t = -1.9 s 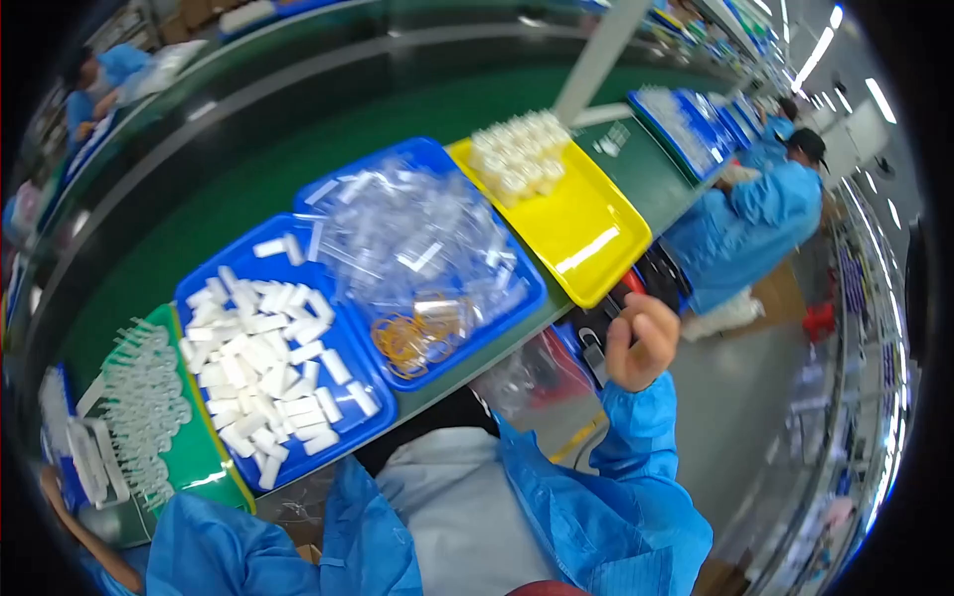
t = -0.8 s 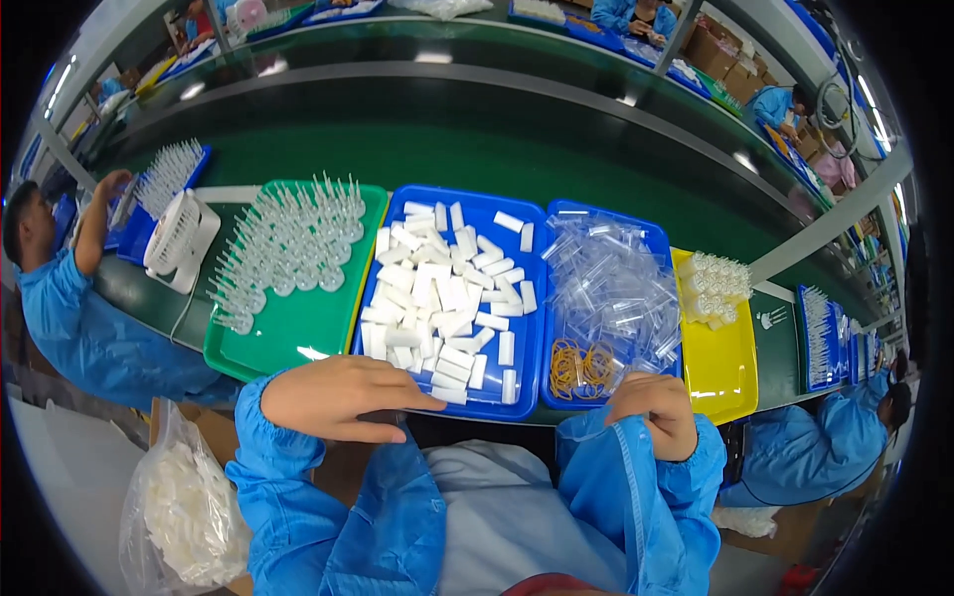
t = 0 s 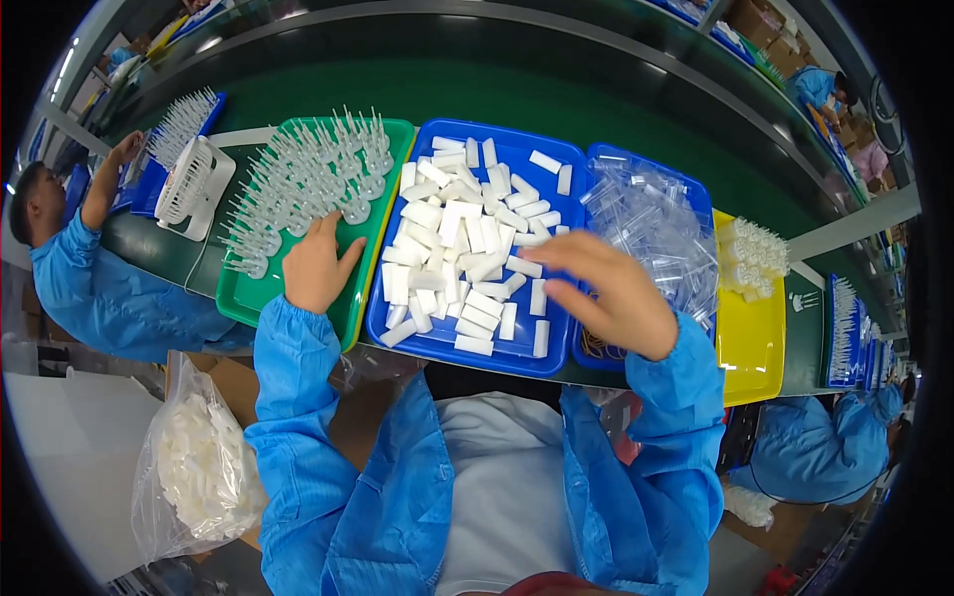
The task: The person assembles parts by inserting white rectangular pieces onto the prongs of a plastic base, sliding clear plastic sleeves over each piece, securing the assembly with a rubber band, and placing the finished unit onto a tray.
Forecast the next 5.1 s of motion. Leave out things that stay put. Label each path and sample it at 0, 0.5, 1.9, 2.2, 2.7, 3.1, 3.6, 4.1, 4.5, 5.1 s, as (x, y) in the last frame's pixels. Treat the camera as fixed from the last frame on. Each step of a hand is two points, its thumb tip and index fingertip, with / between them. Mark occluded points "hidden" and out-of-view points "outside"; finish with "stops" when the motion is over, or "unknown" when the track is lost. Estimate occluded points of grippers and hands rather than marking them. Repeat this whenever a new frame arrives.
pronged plastic base: (326, 214) (334, 212) (473, 269) (480, 292) (484, 307) (481, 313) (495, 324) (416, 303) (433, 315) (459, 308)
white rectangular piece: hidden hidden (578, 307) (567, 331) (554, 341) (547, 347) (527, 350) (435, 318) (456, 337) (477, 335)
white rectangular piece: (540, 229) (540, 229) (540, 229) (540, 229) (540, 229) (540, 229) (540, 229) (540, 229) (541, 233) (565, 310)
left hand: (358, 243)/(337, 217) (356, 239)/(338, 217) (461, 321)/(454, 254) (473, 348)/(457, 289) (478, 356)/(469, 305) (475, 354)/(470, 305) (493, 370)/(494, 320) (401, 339)/(428, 292) (427, 343)/(424, 307) (454, 345)/(443, 307)
right hand: (557, 299)/(541, 270) (764, 311)/(803, 203) (591, 310)/(597, 292) (578, 343)/(592, 327) (570, 359)/(573, 341) (570, 365)/(570, 348) (562, 370)/(548, 358) (548, 303)/(540, 276) (555, 260)/(541, 238) (578, 311)/(570, 296)

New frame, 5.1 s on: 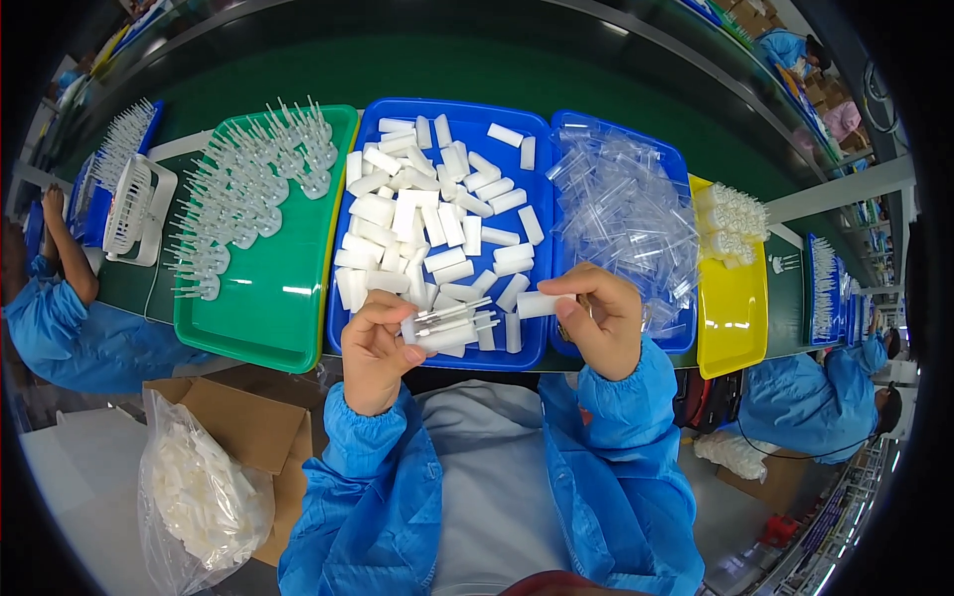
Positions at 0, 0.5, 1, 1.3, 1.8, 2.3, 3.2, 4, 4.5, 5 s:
pronged plastic base: (423, 328) (423, 331) (430, 337) (442, 343) (447, 346) (444, 344) (442, 349) (439, 348) (448, 352) (455, 358)
white rectangular piece: (447, 338) (450, 346) (460, 353) (471, 356) (476, 356) (473, 360) (470, 365) (468, 366) (476, 370) (482, 374)
white rectangular piece: (543, 304) (533, 316) (523, 339) (526, 342) (530, 344) (522, 350) (520, 349) (518, 354) (505, 353) (480, 359)
left hand: (424, 352)/(407, 311) (423, 359)/(412, 315) (432, 367)/(421, 322) (449, 369)/(433, 325) (454, 368)/(442, 326) (448, 366)/(438, 325) (447, 373)/(433, 334) (442, 376)/(427, 333) (454, 374)/(440, 336) (462, 383)/(455, 329)
right hand: (556, 303)/(546, 286) (548, 333)/(542, 309) (540, 348)/(534, 330) (541, 350)/(537, 326) (544, 360)/(537, 327) (546, 359)/(545, 345) (545, 361)/(539, 352) (552, 355)/(534, 356) (538, 365)/(520, 361) (528, 376)/(506, 362)

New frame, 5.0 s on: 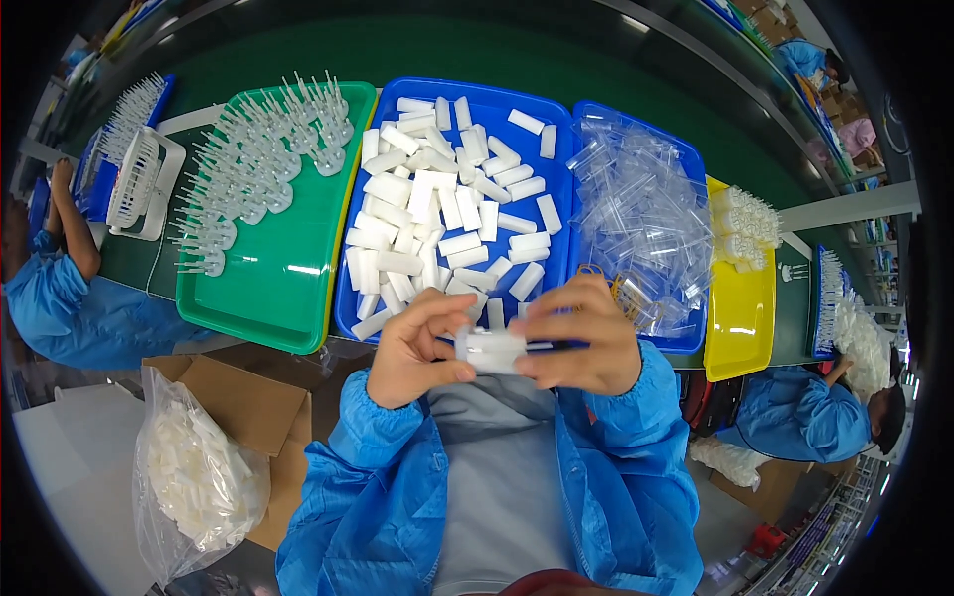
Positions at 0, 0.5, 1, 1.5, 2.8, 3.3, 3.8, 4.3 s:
pronged plastic base: (467, 346) (426, 317) (444, 319) (449, 329) (434, 310) (443, 314) (440, 314) (457, 321)
white rectangular piece: (493, 364) (454, 329) (470, 343) (479, 350) (455, 318) (464, 330) (466, 336) (489, 343)
white rectangular piece: (496, 347) (451, 314) (469, 334) (479, 341) (452, 309) (462, 321) (466, 326) (488, 334)
white rectangular piece: (526, 282) (521, 293) (559, 313) (539, 316) (466, 297) (475, 306) (473, 310) (488, 314)
white rectangular piece: (525, 311) (525, 311) (525, 311) hidden (521, 309) (569, 303) (574, 303) (599, 306)
left hand: (472, 371)/(469, 315) (426, 339)/(431, 292) (448, 342)/(443, 292) (456, 359)/(442, 308) (442, 337)/(428, 288) (426, 327)/(428, 291) (429, 328)/(433, 283) (460, 347)/(453, 303)
right hand: (541, 368)/(521, 352) (542, 296)/(534, 280) (564, 323)/(572, 305) (572, 329)/(561, 310) (530, 324)/(532, 309) (557, 316)/(570, 297) (567, 321)/(576, 289) (603, 313)/(612, 296)

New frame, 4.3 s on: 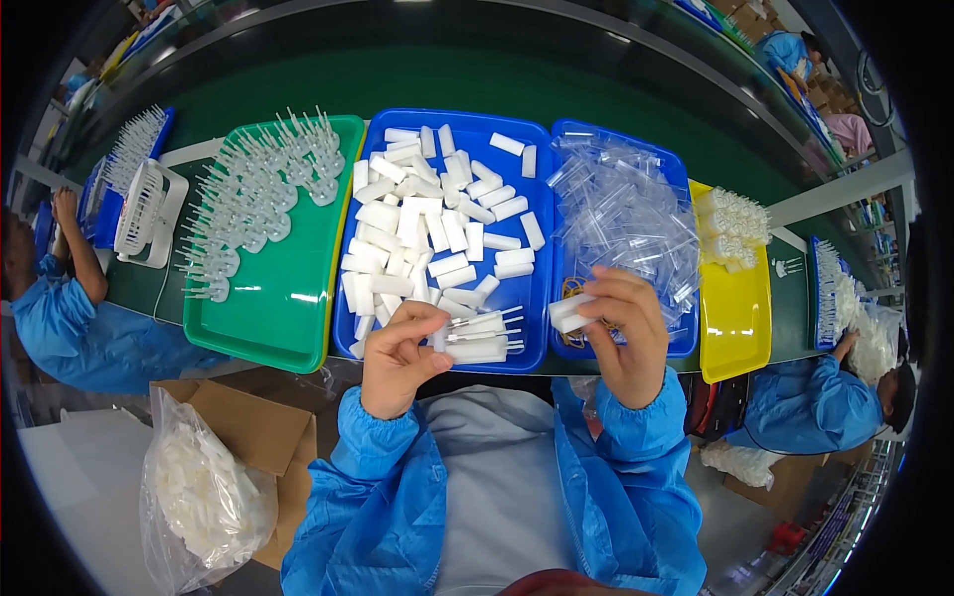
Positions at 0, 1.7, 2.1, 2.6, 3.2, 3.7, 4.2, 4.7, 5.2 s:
pronged plastic base: (446, 337) (471, 372) (457, 376) (402, 330) (436, 337) (449, 342) (450, 346) (456, 347) (478, 368)
white rectangular piece: (572, 311) (493, 363) (480, 373) (421, 319) (466, 334) (481, 348) (481, 352) (486, 353) hidden
white rectangular piece: (479, 330) (479, 330) (479, 330) (480, 331) (539, 316) (524, 325) (523, 332) (525, 329) (497, 349)
left hand: (450, 361)/(441, 319) (474, 387)/(478, 344) (461, 398)/(468, 346) (394, 346)/(405, 290) (439, 357)/(439, 312) (455, 363)/(449, 317) (454, 365)/(453, 320) (457, 365)/(458, 321) (483, 389)/(483, 343)
right hand: (584, 320)/(591, 303) (539, 380)/(518, 362) (526, 389)/(504, 375) (503, 335)/(491, 318) (556, 328)/(547, 307) (554, 342)/(533, 316) (557, 348)/(534, 323) (557, 350)/(534, 328) (543, 373)/(523, 352)

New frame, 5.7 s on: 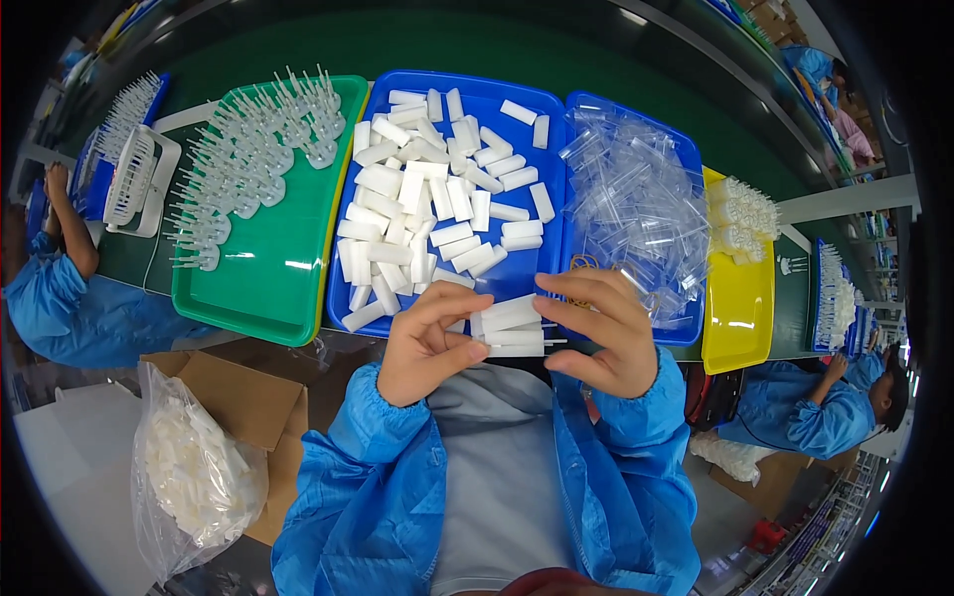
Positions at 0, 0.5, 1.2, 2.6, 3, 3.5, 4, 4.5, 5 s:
pronged plastic base: (480, 328) (461, 329) (468, 332) (466, 350) (461, 347) (457, 349) (450, 348) (438, 349) (455, 371)
white rectangular piece: (510, 311) (492, 313) (492, 319) hidden hidden hidden hidden hidden hidden
clear plastic sleeve: hidden hidden hidden (514, 358) (535, 356) (528, 354) (523, 349) (497, 352) (491, 359)
left hand: (484, 351)/(487, 295) (468, 350)/(467, 292) (469, 345)/(491, 304) (487, 371)/(493, 332) (493, 375)/(485, 338) (494, 372)/(488, 343) (493, 370)/(487, 338) (483, 371)/(479, 333) (428, 364)/(471, 340)
right hand: (546, 359)/(543, 307) (550, 343)/(547, 304) (627, 234)/(634, 213) (517, 389)/(515, 341) (529, 386)/(545, 342) (531, 383)/(548, 347) (528, 376)/(541, 347) (538, 362)/(527, 342) (517, 376)/(509, 352)

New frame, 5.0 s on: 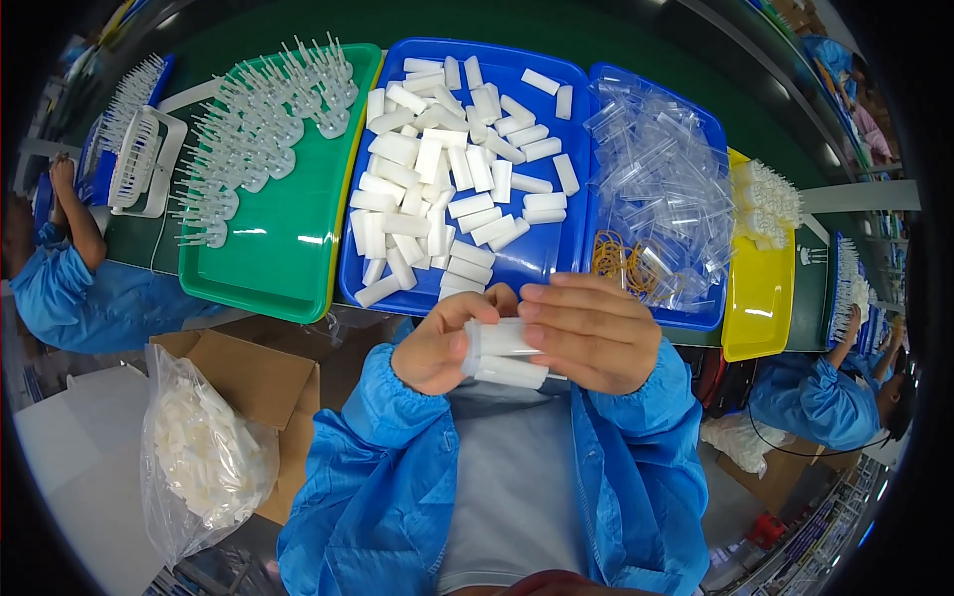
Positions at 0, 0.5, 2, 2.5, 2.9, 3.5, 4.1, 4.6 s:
pronged plastic base: (473, 350) (464, 331) (478, 308) (482, 314) (484, 315) (481, 315) (479, 313) (466, 312)
clear plastic sleeve: hidden hidden (671, 240) (568, 317) (540, 330) (556, 322) (550, 320) (537, 314)
left hand: (445, 343)/(490, 317) (458, 343)/(477, 313) (491, 339)/(502, 294) (494, 343)/(506, 298) (510, 347)/(516, 305) (513, 343)/(511, 308) (512, 338)/(511, 316) (508, 332)/(511, 301)
right hand: (538, 357)/(531, 331) (622, 281)/(623, 242) (655, 270)/(678, 244) (559, 345)/(587, 297) (526, 361)/(557, 317) (568, 348)/(572, 311) (557, 346)/(564, 306) (557, 332)/(567, 296)

